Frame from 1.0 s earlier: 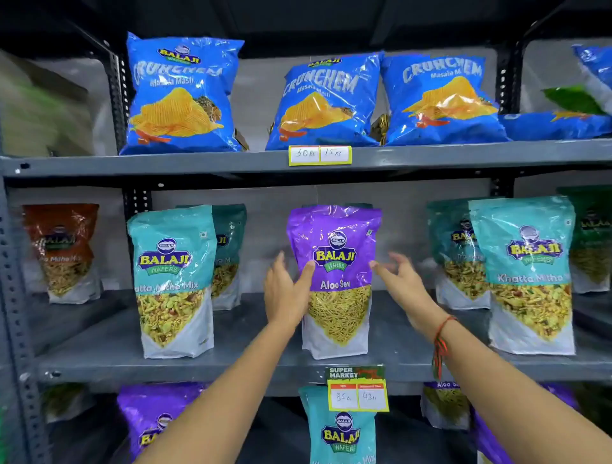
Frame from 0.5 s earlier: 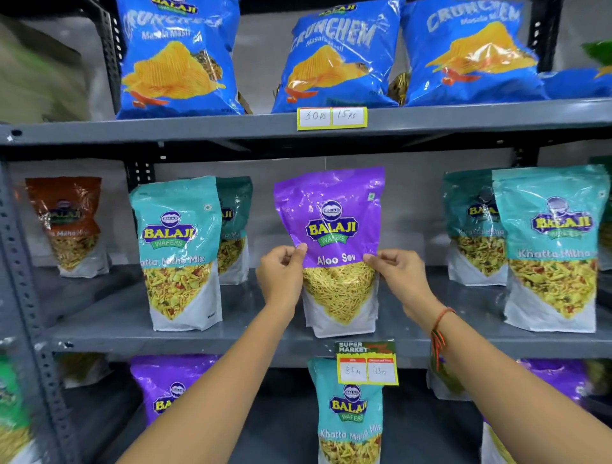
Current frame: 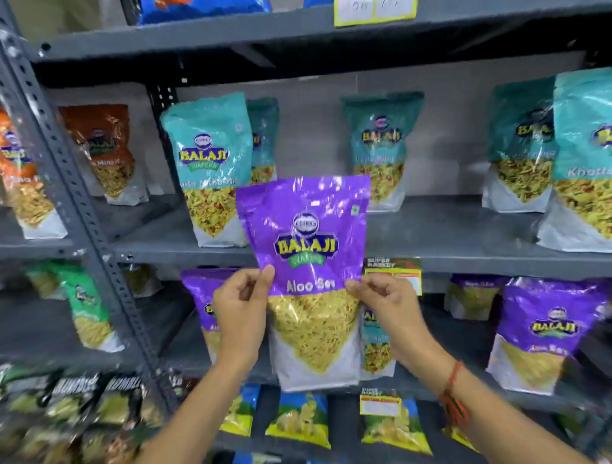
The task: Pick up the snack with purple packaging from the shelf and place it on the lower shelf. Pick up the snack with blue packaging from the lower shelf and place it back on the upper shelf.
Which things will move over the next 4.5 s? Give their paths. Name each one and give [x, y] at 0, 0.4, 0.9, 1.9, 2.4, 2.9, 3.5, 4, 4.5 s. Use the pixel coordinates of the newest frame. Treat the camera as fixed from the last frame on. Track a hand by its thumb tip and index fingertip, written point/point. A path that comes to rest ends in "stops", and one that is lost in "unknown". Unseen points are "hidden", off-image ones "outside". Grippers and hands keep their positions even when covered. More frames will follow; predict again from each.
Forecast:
purple Balaji Aloo Sev pouch: [310, 282] [295, 325] [292, 316] [303, 311] stops
teal Balaji Khatta Mitha Mix pouch: [376, 337] [376, 337] [376, 337] [379, 364] [367, 266] [358, 179] [356, 182] [390, 176] [391, 173]
left hand: [268, 269]/[270, 286] [268, 324]/[265, 340] [268, 324]/[265, 326] [350, 356]/[347, 376] [324, 260]/[328, 274] [324, 162]/[326, 175] [344, 236]/[329, 224] [379, 227]/[362, 217] [328, 226]/[317, 216]
right hand: [346, 283]/[346, 293] [318, 333]/[327, 347] [311, 327]/[312, 332] [406, 351]/[416, 379] [409, 241]/[423, 270] [391, 158]/[407, 184] [369, 240]/[375, 212] [402, 236]/[407, 211] [406, 231]/[434, 209]

